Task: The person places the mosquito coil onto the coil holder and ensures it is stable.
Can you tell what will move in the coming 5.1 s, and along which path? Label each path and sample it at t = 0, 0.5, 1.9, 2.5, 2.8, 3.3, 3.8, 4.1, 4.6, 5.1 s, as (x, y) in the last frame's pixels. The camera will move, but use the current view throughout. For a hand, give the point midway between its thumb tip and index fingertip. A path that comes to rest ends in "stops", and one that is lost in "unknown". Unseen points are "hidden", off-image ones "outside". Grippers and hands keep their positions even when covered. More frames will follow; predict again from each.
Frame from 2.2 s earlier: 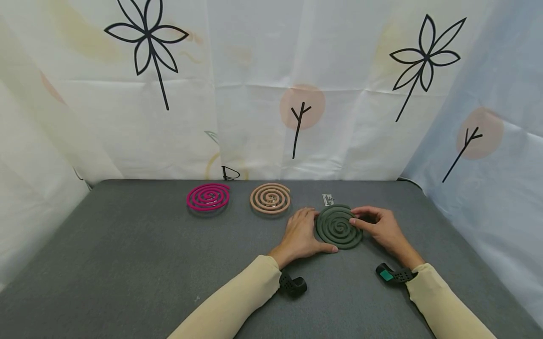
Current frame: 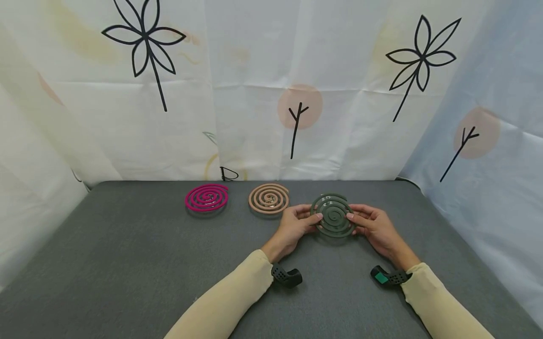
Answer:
green spiral mosquito coil: (333, 215) (335, 213) (339, 198) (329, 194) stops
left hand: (320, 212) (324, 210) (329, 196) (325, 195) (325, 195) (326, 196) (325, 197) (325, 197) (324, 197) (320, 196)
right hand: (347, 212) (349, 211) (354, 200) (343, 195) stops

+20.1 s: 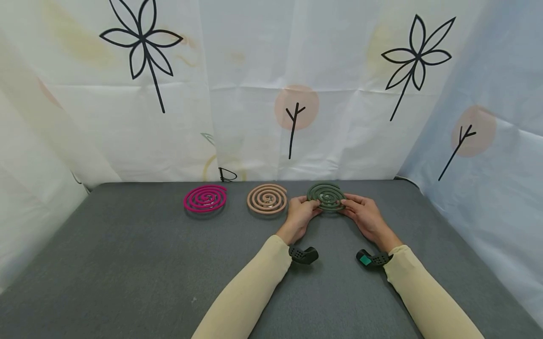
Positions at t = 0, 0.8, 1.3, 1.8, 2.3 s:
left hand: (317, 199) (314, 200) (312, 201) (311, 204) (313, 211)

